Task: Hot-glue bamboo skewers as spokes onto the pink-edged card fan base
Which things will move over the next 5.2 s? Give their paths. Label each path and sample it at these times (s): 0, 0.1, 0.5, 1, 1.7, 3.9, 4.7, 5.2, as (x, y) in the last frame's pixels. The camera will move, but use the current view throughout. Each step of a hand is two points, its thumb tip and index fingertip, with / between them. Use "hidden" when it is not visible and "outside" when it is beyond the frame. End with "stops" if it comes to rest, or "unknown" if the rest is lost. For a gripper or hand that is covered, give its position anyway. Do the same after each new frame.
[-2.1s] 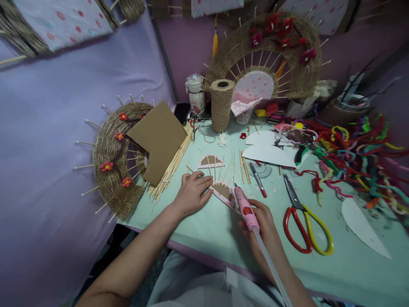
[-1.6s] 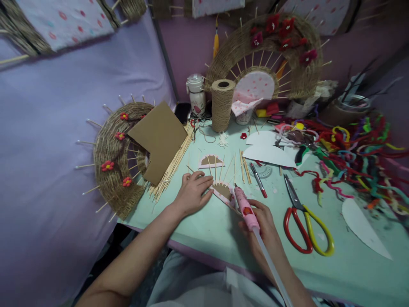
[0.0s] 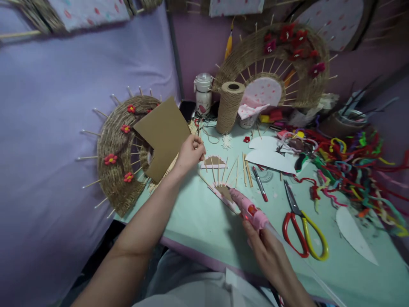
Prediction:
pink hot glue gun: hidden (245, 207) (234, 200) (231, 198) (230, 197) hidden hidden (244, 207)
bamboo skewer: (206, 163) (207, 166) (208, 166) (208, 165) (207, 161) (213, 173) stops
left hand: (201, 148)/(201, 144) (203, 153)/(202, 147) (206, 156)/(202, 143) (205, 155)/(199, 139) (205, 155)/(199, 139) (209, 165)/(208, 151) (209, 167)/(210, 157) (209, 164)/(209, 157)

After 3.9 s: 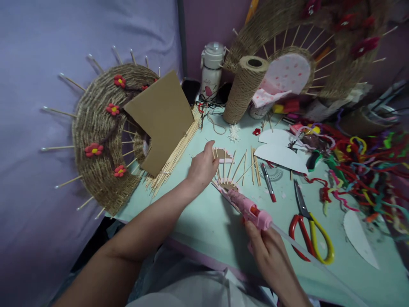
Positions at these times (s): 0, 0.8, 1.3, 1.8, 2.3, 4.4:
pink hot glue gun: hidden hidden (253, 210) (257, 211) (260, 214) (260, 216)
left hand: (214, 159)/(213, 142) (214, 160)/(215, 150) (215, 158)/(214, 149) (217, 178)/(220, 172) (218, 184)/(220, 178) (201, 158)/(200, 159)

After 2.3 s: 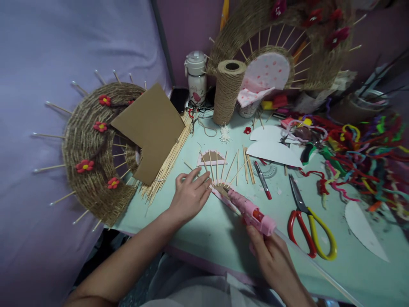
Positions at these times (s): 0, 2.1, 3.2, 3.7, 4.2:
pink hot glue gun: (252, 213) (253, 216) (261, 223) (254, 220) (236, 206)
bamboo skewer: (205, 166) (206, 167) (204, 166) (203, 158) (199, 169)
left hand: (210, 187)/(213, 181) (192, 163)/(192, 164) (200, 154)/(196, 148) (194, 138)/(194, 127) (194, 151)/(192, 142)
right hand: (248, 226)/(243, 222) (249, 228)/(245, 225) (259, 238)/(249, 225) (252, 234)/(244, 226) (234, 218)/(233, 222)

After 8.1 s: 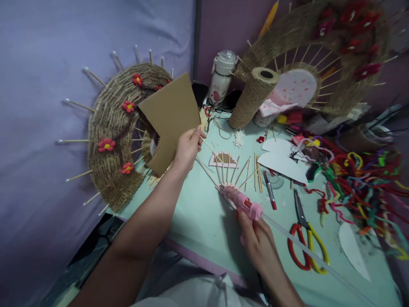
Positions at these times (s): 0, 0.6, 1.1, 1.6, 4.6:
pink hot glue gun: (242, 203) (242, 202) (243, 204) hidden (339, 236)
bamboo skewer: (212, 151) (209, 155) (209, 156) (210, 170) (211, 171)
left hand: (199, 124)/(203, 137) (200, 129)/(203, 142) (201, 131)/(204, 143) (210, 142)/(208, 152) (213, 151)/(202, 157)

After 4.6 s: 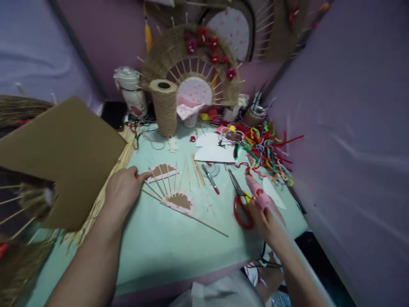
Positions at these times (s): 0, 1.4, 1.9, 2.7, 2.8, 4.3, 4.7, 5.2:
pink hot glue gun: (259, 195) (276, 199) stops
bamboo skewer: (153, 190) (155, 192) (153, 192) (157, 188) (158, 187) (163, 191) (162, 190) (160, 185)
left hand: (147, 170)/(140, 180) (143, 170)/(137, 178) (137, 168)/(137, 171) (144, 169)/(139, 168) (146, 170)/(141, 169) (162, 192)/(169, 191) (157, 192)/(167, 192) (149, 178)/(155, 171)
right hand: (257, 198)/(256, 199) (173, 210)/(168, 205) (180, 214)/(184, 198) (186, 208)/(190, 198) (187, 208)/(192, 198) (176, 204)/(173, 198) (176, 206)/(171, 199) (178, 203)/(175, 198)

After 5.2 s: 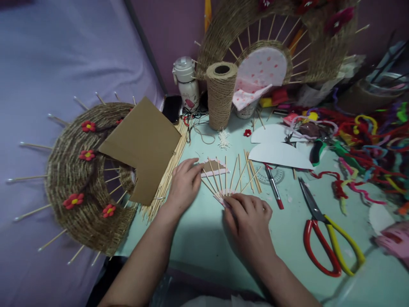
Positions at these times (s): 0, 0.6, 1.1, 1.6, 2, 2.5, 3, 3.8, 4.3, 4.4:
left hand: (199, 173)/(205, 166) (205, 174)/(204, 163) (212, 185)/(206, 164) (213, 187)/(206, 164) (214, 186)/(206, 165) (214, 186)/(206, 165) (212, 183)/(202, 161) (195, 170)/(197, 166) stops
right hand: (228, 206)/(224, 199) (231, 207)/(227, 206) stops

